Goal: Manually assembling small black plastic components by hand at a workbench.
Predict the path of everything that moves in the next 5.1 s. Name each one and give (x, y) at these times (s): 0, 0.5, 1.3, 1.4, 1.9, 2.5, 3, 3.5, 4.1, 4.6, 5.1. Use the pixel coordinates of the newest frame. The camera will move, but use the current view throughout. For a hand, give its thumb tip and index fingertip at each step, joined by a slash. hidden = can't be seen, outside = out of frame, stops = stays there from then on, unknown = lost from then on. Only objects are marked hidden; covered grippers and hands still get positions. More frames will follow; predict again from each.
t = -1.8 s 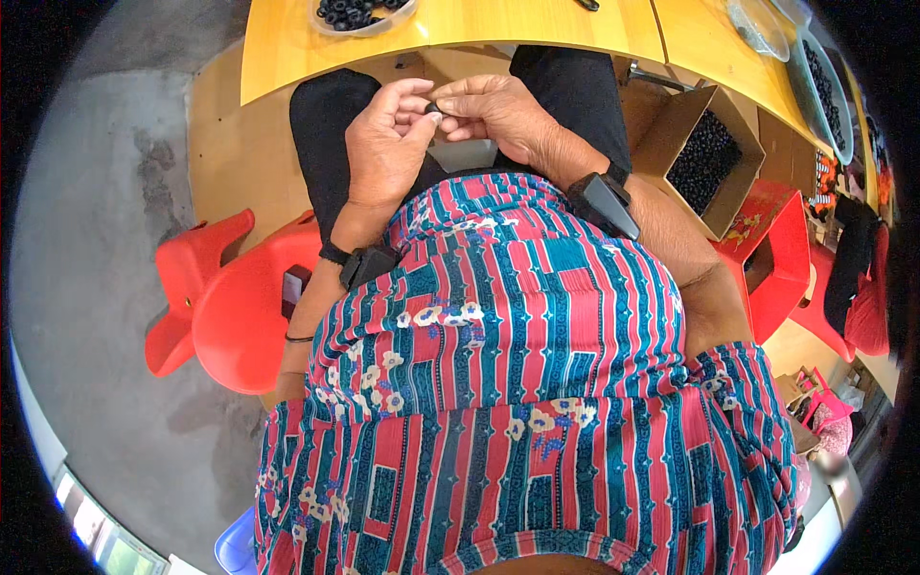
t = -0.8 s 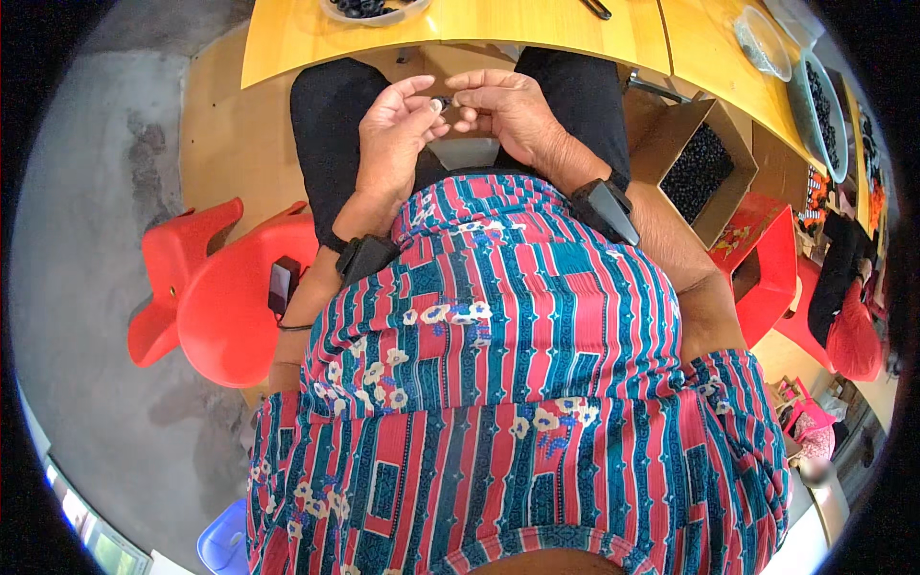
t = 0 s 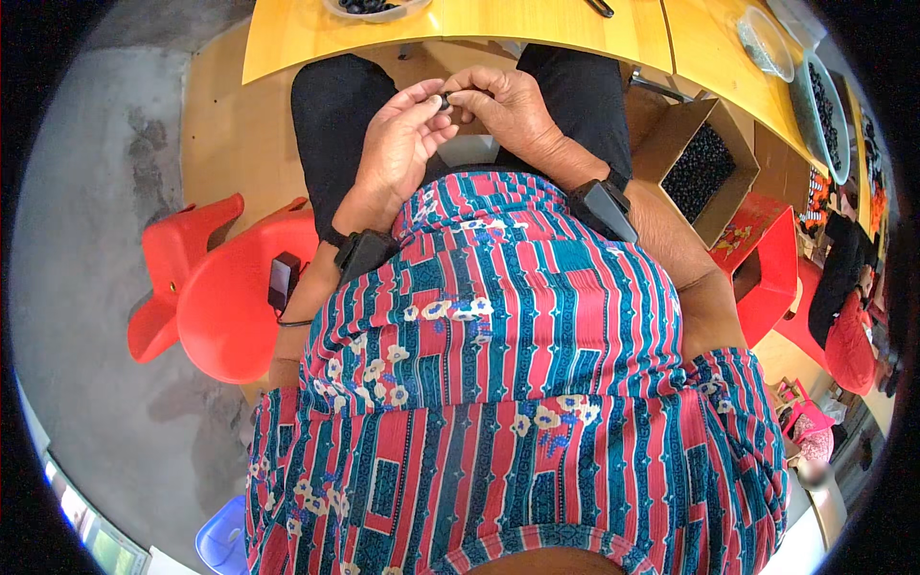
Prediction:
round black plastic shell: (443, 101) (444, 88) (451, 96) (449, 99) (447, 103) (433, 104) (424, 90) stops
left hand: (435, 99)/(441, 85) (449, 100)/(445, 77) (455, 108)/(452, 85) (453, 108)/(450, 87) (443, 109)/(442, 91) (434, 109)/(423, 81) (420, 100)/(410, 70) (410, 97)/(414, 69) (415, 97)/(414, 69) (417, 98)/(408, 69) (423, 103)/(416, 75)
right hand: (454, 98)/(449, 96) (460, 85)/(452, 88) (468, 98)/(459, 58) (468, 101)/(458, 60) (467, 105)/(450, 65) (454, 107)/(435, 61) (439, 99)/(437, 60) (437, 104)/(429, 82) (435, 93)/(430, 82) (433, 90)/(428, 81) (429, 101)/(440, 102)

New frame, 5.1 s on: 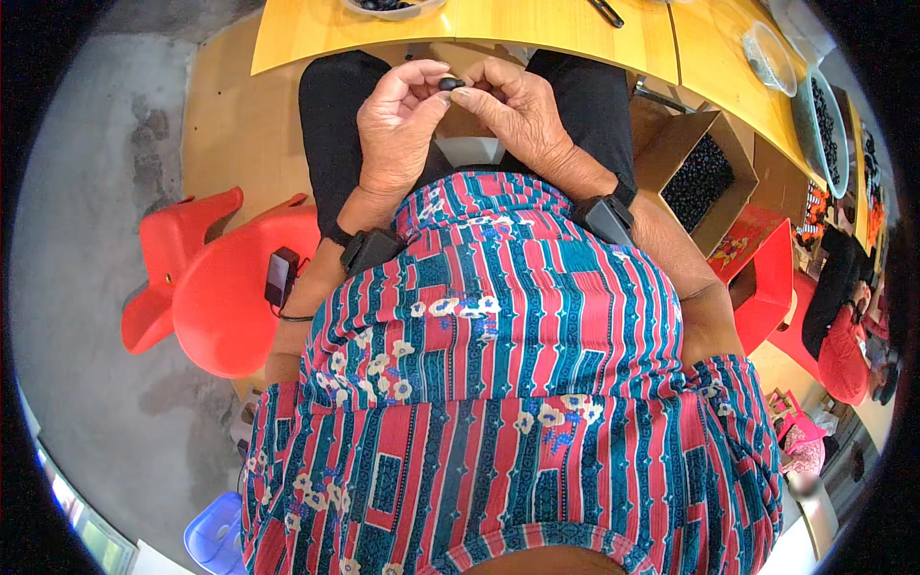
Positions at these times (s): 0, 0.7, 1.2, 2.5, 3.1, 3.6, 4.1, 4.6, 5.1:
round black plastic shell: (447, 85) (445, 99) (434, 95) (447, 105) (443, 105) (446, 113) (436, 115) (425, 114) (438, 106)
small black plastic plunger: (459, 83) (450, 89) (444, 93) (458, 105) hidden hidden hidden (436, 114) (449, 104)
left hand: (449, 97)/(443, 69) (449, 108)/(449, 83) (430, 98)/(429, 79) (454, 113)/(453, 97) (450, 118)/(446, 96) (457, 127)/(454, 108) (444, 127)/(436, 105) (430, 122)/(408, 84) (442, 115)/(424, 89)
right hand: (456, 95)/(465, 97) (460, 96)/(467, 116) (451, 98)/(450, 99) (466, 113)/(447, 70) (459, 108)/(442, 69) (463, 116)/(447, 82) (453, 120)/(435, 85) (442, 116)/(425, 84) (451, 109)/(442, 97)

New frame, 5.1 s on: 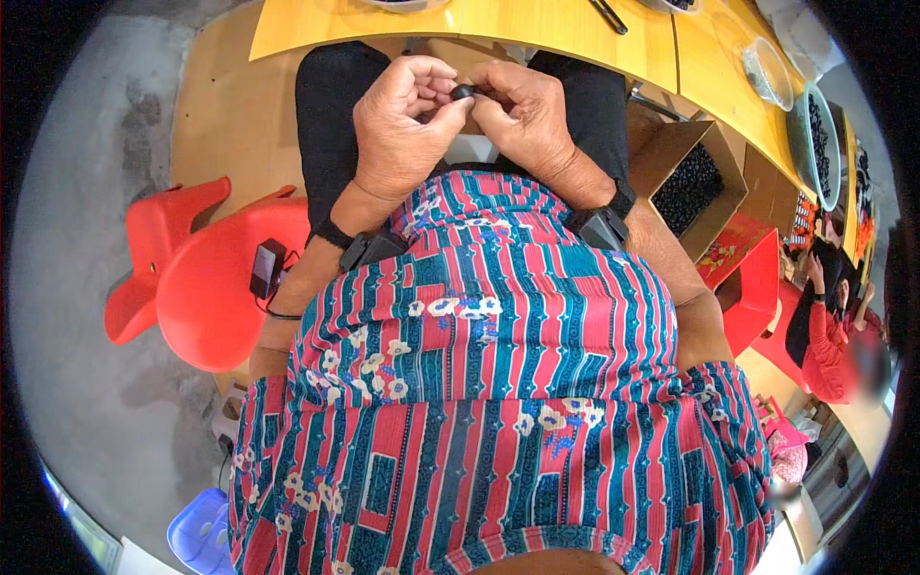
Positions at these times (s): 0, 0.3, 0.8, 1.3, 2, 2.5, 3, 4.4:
round black plastic shell: (461, 92) (459, 80) (451, 73) (456, 78) (458, 89) (463, 94) (461, 94) (408, 110)
small black plastic plunger: (473, 91) (471, 81) (459, 70) (465, 73) (469, 85) (473, 88) (470, 90) hidden
left hand: (465, 101)/(450, 73) (461, 89)/(446, 66) (435, 72)/(437, 63) (442, 72)/(449, 74) (451, 96)/(460, 87) (452, 93)/(467, 96) (449, 94)/(461, 98) (405, 113)/(420, 107)
right hand: (475, 97)/(466, 84) (474, 88)/(465, 76) (464, 80)/(457, 64) (473, 84)/(473, 71) (476, 93)/(475, 80) (475, 99)/(471, 82) (474, 98)/(468, 88) (448, 115)/(419, 142)

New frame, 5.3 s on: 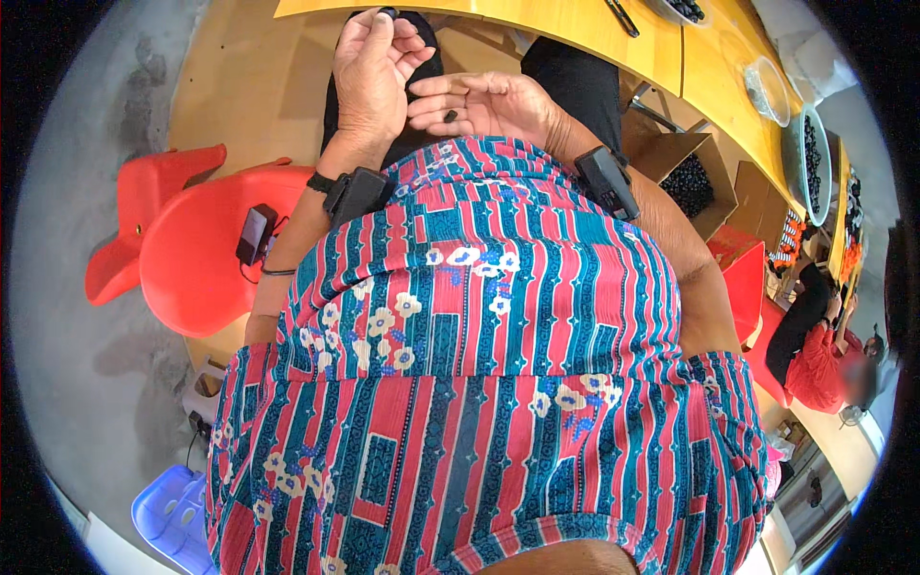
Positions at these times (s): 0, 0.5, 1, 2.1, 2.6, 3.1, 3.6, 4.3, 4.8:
round black plastic shell: (388, 13) outside outside outside outside outside outside outside outside
small black plastic plunger: (450, 116) (492, 30) outside hidden hidden hidden hidden outside outside
left hand: (379, 20)/(390, 19) outside outside outside outside outside outside outside (450, 5)/outside
right hand: (463, 74)/(414, 97) (513, 19)/outside outside unknown

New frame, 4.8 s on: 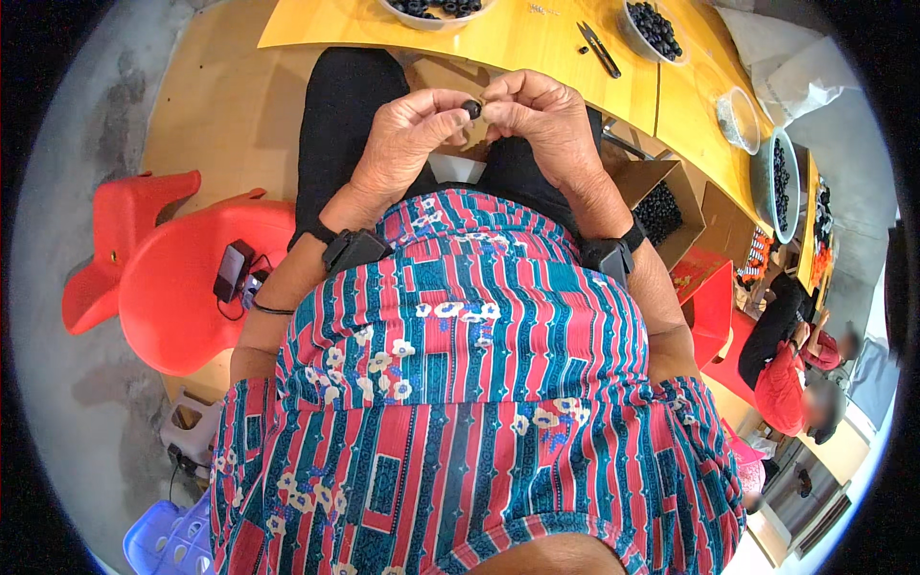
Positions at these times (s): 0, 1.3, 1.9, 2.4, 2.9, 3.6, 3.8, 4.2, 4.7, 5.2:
round black plastic shell: (471, 109) (570, 47) (576, 52) (481, 72) (469, 75) (463, 76) (478, 70) (502, 48) (500, 46) (495, 57)
small black plastic plunger: (582, 50) (582, 50) (573, 53) (542, 61) (506, 76) (495, 72) (504, 66) (526, 45) (525, 43) (515, 54)
left hand: (463, 117)/(468, 107) (566, 43)/(570, 52) (572, 49)/(575, 57) (470, 71)/(482, 75) (456, 76)/(472, 77) (450, 77)/(464, 78) (465, 71)/(478, 72) (490, 49)/(503, 46) (490, 45)/(502, 48) (482, 56)/(496, 56)
right hand: (489, 109)/(487, 100) (676, 41)/(670, 29) (672, 34)/(669, 28) (544, 68)/(546, 61) (512, 80)/(511, 72) (501, 81)/(501, 57) (511, 74)/(511, 50) (532, 55)/(534, 29) (530, 54)/(535, 26) (524, 65)/(528, 37)

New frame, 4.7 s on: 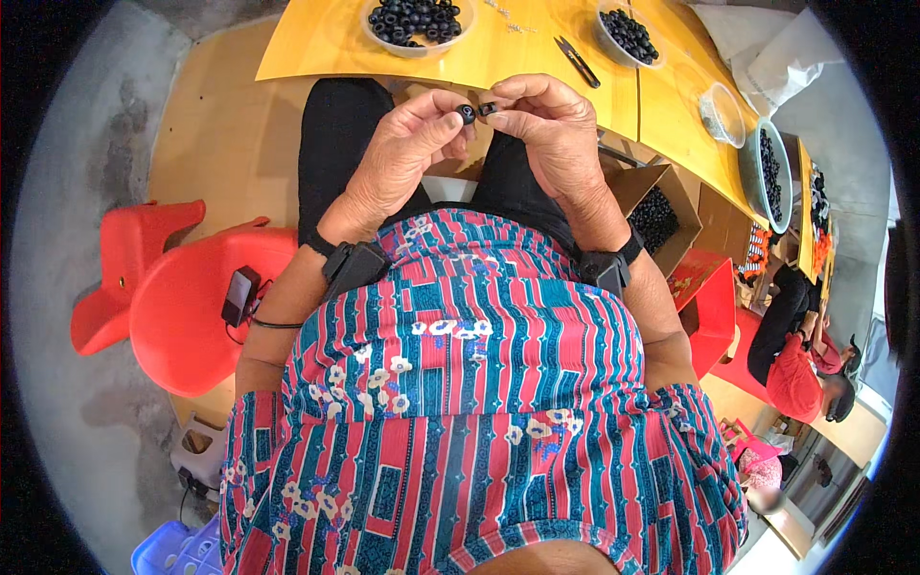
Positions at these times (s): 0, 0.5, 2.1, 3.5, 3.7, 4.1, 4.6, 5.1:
round black plastic shell: (464, 114) (461, 123) (465, 121) (465, 126) (463, 125) (461, 130) (458, 142) (456, 143)
small black plastic plunger: (487, 109) (479, 122) (483, 114) (478, 115) (475, 115) (475, 122) (469, 133) (467, 135)
left hand: (453, 117)/(467, 113) (447, 126)/(464, 120) (453, 124)/(468, 120) (453, 127)/(468, 123) (451, 127)/(464, 122) (449, 134)/(462, 127) (445, 146)/(457, 136) (443, 147)/(457, 139)
right hand: (494, 120)/(497, 90) (488, 132)/(491, 102) (488, 125)/(489, 95) (485, 124)/(484, 100) (484, 124)/(483, 100) (485, 129)/(484, 105) (477, 142)/(476, 117) (474, 144)/(471, 121)

